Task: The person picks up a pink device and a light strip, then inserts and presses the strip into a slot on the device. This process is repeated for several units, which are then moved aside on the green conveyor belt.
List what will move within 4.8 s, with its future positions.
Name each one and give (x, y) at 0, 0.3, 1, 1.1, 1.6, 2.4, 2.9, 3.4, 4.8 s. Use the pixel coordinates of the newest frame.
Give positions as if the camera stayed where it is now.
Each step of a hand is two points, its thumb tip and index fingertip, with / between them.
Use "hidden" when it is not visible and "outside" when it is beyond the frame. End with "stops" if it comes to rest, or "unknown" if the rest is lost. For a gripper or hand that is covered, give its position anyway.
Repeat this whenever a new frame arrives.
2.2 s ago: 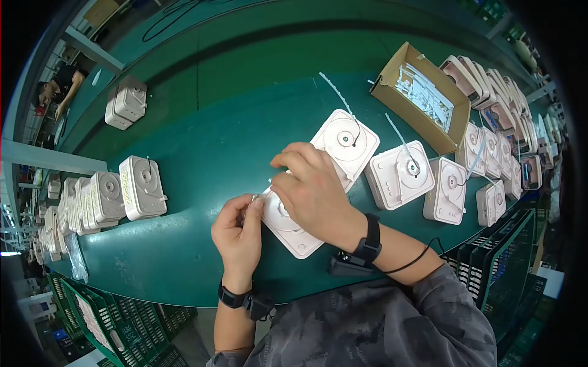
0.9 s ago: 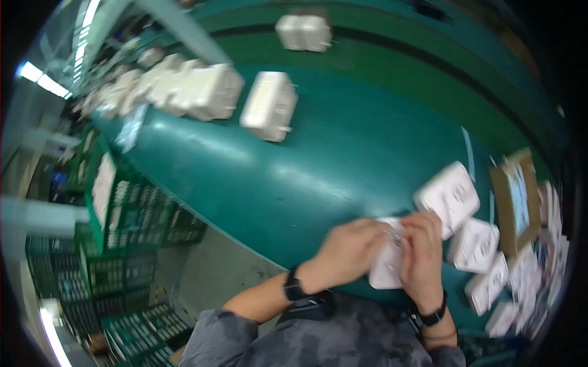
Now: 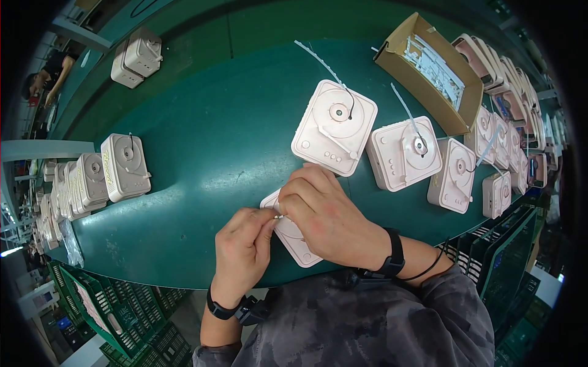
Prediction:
pink record-player device: (294, 231) (294, 232) (297, 230) (299, 227) (335, 229) (337, 121) (398, 147) (423, 149) (423, 149)
pink record-player device: (334, 128) (334, 128) (334, 128) (334, 128) (334, 128) (385, 146) (440, 160) (456, 163) (456, 163)
pink record-player device: (405, 153) (405, 153) (405, 153) (405, 153) (424, 148) (419, 199) (462, 188) (486, 192) (486, 192)
pink record-player device: (453, 174) (453, 174) (453, 174) (453, 174) (453, 174) (464, 193) (489, 188) hidden hidden
pink record-player device: (143, 52) (143, 52) (143, 52) (143, 52) (143, 52) (143, 52) (143, 52) (143, 52) (176, 181)
pink record-player device: (125, 69) (125, 69) (125, 69) (125, 69) (125, 69) (125, 69) (125, 69) (125, 69) (203, 197)
white light strip: (278, 217) (279, 217) (286, 217) (292, 207) (319, 148) (357, 66) (407, 87) (437, 93) (437, 93)
left hand: (272, 223)/(275, 216) (272, 222)/(275, 216) (274, 223)/(281, 213) (274, 223)/(281, 213) (327, 264)/(310, 215) (340, 182)/(354, 127) (407, 194)/(415, 147) (317, 53)/(273, 18) (148, 201)/(155, 185)
right hand: (296, 218)/(288, 210) (296, 217)/(288, 209) (300, 218)/(295, 213) (298, 220)/(294, 213) (358, 179)/(370, 146) (396, 241)/(431, 196) (443, 216)/(475, 189) (483, 99)/(473, 82) (413, 94)/(408, 81)

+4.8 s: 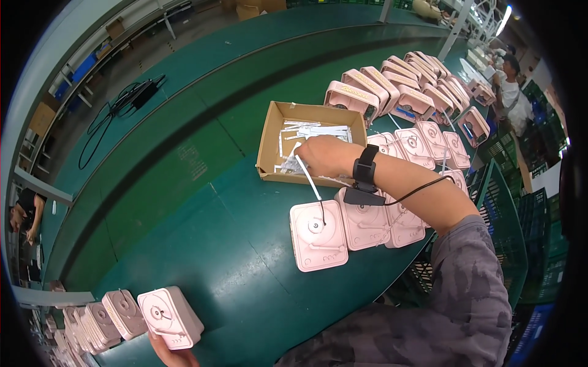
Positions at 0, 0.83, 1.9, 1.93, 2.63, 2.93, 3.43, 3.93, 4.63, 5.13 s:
pink record-player device: (165, 317) (178, 304) (215, 294) (215, 294) (215, 294) (215, 294) (215, 294) (215, 294) (215, 294) (232, 312)
pink record-player device: (190, 322) (175, 329) (173, 320) stops
bunch of white light strips: (296, 161) (298, 151) (268, 282) (272, 282) (257, 284) (244, 295) (261, 303) (245, 328) (233, 342) (206, 363)
white light strip: hidden hidden hidden hidden (313, 329) (313, 329) (313, 329) (311, 304) (231, 327) (191, 351)
left hand: (151, 334)/(153, 321) (178, 360)/(146, 354) (257, 262)/(269, 248) (259, 262)/(271, 248) (235, 263)/(247, 260) (226, 279)/(241, 272) (247, 288)/(261, 280) (231, 312)/(246, 318) (251, 336)/(252, 337) (203, 351)/(212, 349)
right hand: (312, 172)/(305, 160) (279, 134)/(270, 133) (267, 267)/(265, 253) (270, 264)/(268, 252) (298, 298)/(300, 292) (308, 300)/(315, 297) (303, 293)/(316, 290) (322, 298)/(328, 292) (250, 317)/(255, 315) (264, 296)/(263, 297)

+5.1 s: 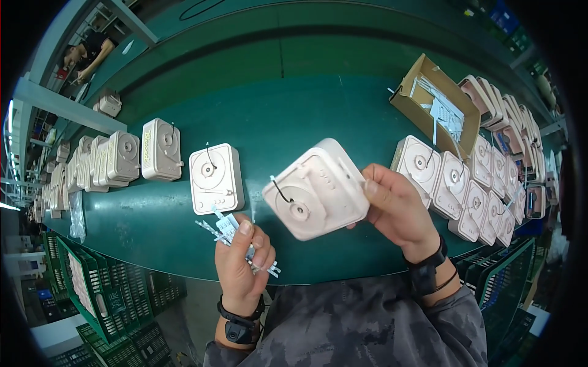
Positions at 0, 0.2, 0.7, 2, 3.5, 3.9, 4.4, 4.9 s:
pink record-player device: (315, 190) (320, 203) (318, 214) (312, 217) stops
bunch of white light strips: (235, 239) (240, 235) (262, 239) (279, 222) (283, 212) (284, 211) (288, 219) (282, 207)
white light strip: (254, 204) (272, 199) (307, 230) (306, 203) (314, 206) (314, 204) (316, 208) (320, 157)
left hand: (242, 222)/(253, 225) (252, 219)/(262, 221) (278, 237)/(289, 229) (305, 214)/(301, 209) (298, 222)/(301, 214) (298, 222)/(301, 215) (292, 223)/(302, 214) (297, 213)/(297, 212)
right hand: (364, 189)/(357, 192) (365, 184)/(354, 194) (325, 230)/(324, 215) (321, 217)/(315, 206) (320, 216)/(318, 208) (318, 216)/(318, 208) (320, 216)/(320, 210) (315, 213)/(319, 207)

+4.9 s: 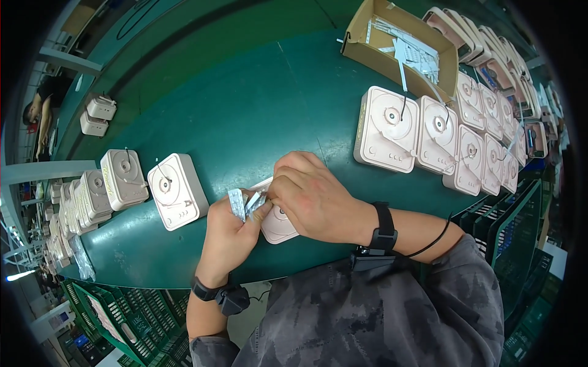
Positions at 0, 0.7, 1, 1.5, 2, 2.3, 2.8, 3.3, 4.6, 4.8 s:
pink record-player device: (278, 213) (298, 102) (309, 99) stops
pink record-player device: (176, 191) (199, 188) (232, 171) (232, 171) (232, 171) (232, 171) (238, 184) (296, 209) (300, 205) (300, 205)
bunch of white light strips: (245, 204) (161, 201) (220, 212) (227, 223) (219, 227) (183, 241) (207, 230) (244, 211) (254, 218) (254, 220)
white light strip: (266, 144) (258, 74) (289, 61) stops
white light strip: hidden hidden hidden (247, 221) (243, 196) (243, 200) (222, 201) (271, 191) (280, 205) (281, 209)
left hand: (262, 206)/(263, 204) (176, 194)/(183, 195) (238, 209)/(246, 211) (243, 216)/(253, 205) (234, 218)/(245, 207) (209, 218)/(207, 211) (234, 210)/(225, 203) (271, 202)/(269, 198) (277, 217)/(279, 209) (275, 218)/(279, 209)
right hand: (279, 203)/(281, 196) (291, 118)/(297, 84) (247, 195)/(244, 178) (251, 206)/(254, 205) (259, 179)/(253, 175) (264, 178)/(261, 175) (238, 173)/(238, 165) (292, 194)/(287, 186) (293, 204)/(291, 198) (292, 206)/(290, 199)

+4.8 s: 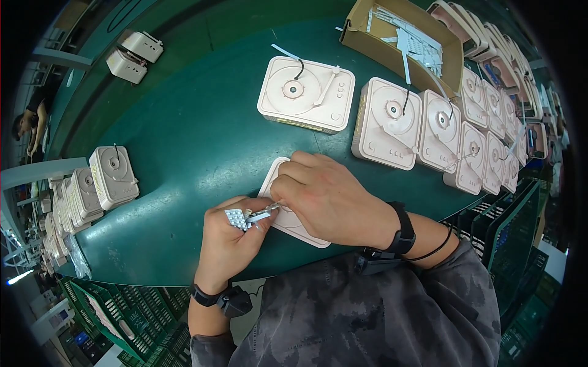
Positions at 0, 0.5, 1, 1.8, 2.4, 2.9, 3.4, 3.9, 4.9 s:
pink record-player device: (294, 205) (290, 200) (288, 200) (319, 154) (328, 158) stops
pink record-player device: (142, 46) (142, 46) (142, 46) (142, 46) (172, 6) (150, 149) (224, 181) (210, 196) (207, 197)
pink record-player device: (126, 66) (126, 66) (126, 66) (126, 66) (161, 30) (149, 183) (151, 205) (139, 221) (139, 221)
bunch of white light strips: (246, 218) (270, 227) (279, 227) (166, 202) (164, 187) (162, 201) (150, 240) (133, 263) (184, 243)
white light strip: (274, 206) (278, 211) (272, 186) (264, 147) (262, 131) stops
left hand: (268, 216)/(272, 206) (266, 221)/(271, 205) (272, 228)/(277, 206) (178, 187)/(189, 189) (172, 176)/(182, 173) (168, 184)/(176, 188) (140, 223)/(147, 231) (127, 246)/(135, 254) (198, 244)/(205, 235)
right hand: (286, 203)/(283, 197) (288, 210)/(286, 201) (299, 211)/(288, 205) (320, 195)/(310, 135) (175, 44)/(185, 17) (205, 183)/(196, 159) (245, 238)/(239, 217) (226, 255)/(211, 243) (223, 234)/(219, 222)

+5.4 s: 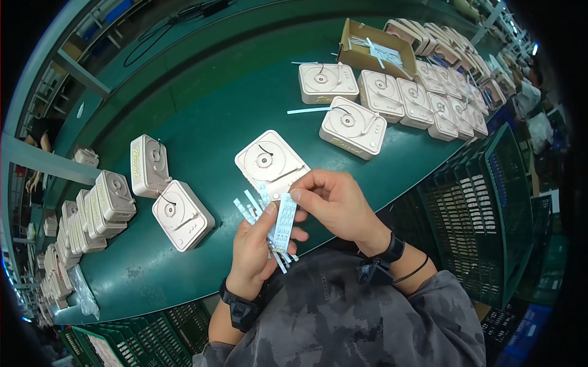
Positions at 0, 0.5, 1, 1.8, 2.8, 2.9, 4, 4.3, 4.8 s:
bunch of white light strips: (263, 220) (246, 213) (232, 205) (228, 211) (250, 221) (250, 221) (243, 220) (252, 228) (289, 271)
panel of white light strips: (285, 220) (279, 188) (265, 197) (291, 176) (282, 217) (283, 217) (291, 229) (286, 222) (284, 215)
left hand: (267, 206)/(287, 205) (250, 200)/(266, 192) (249, 193)/(245, 191) (240, 200)/(248, 200) (276, 209)/(271, 206) (277, 209)/(270, 205) (274, 217)/(270, 218) (282, 220)/(272, 215) (294, 236)/(284, 234)
right hand: (294, 194)/(292, 197) (303, 160)/(296, 165) (289, 203)/(286, 194) (299, 186)/(300, 188) (280, 202)/(278, 202) (280, 203)/(278, 203) (278, 210)/(273, 204) (285, 213)/(282, 211) (284, 204)/(287, 206)

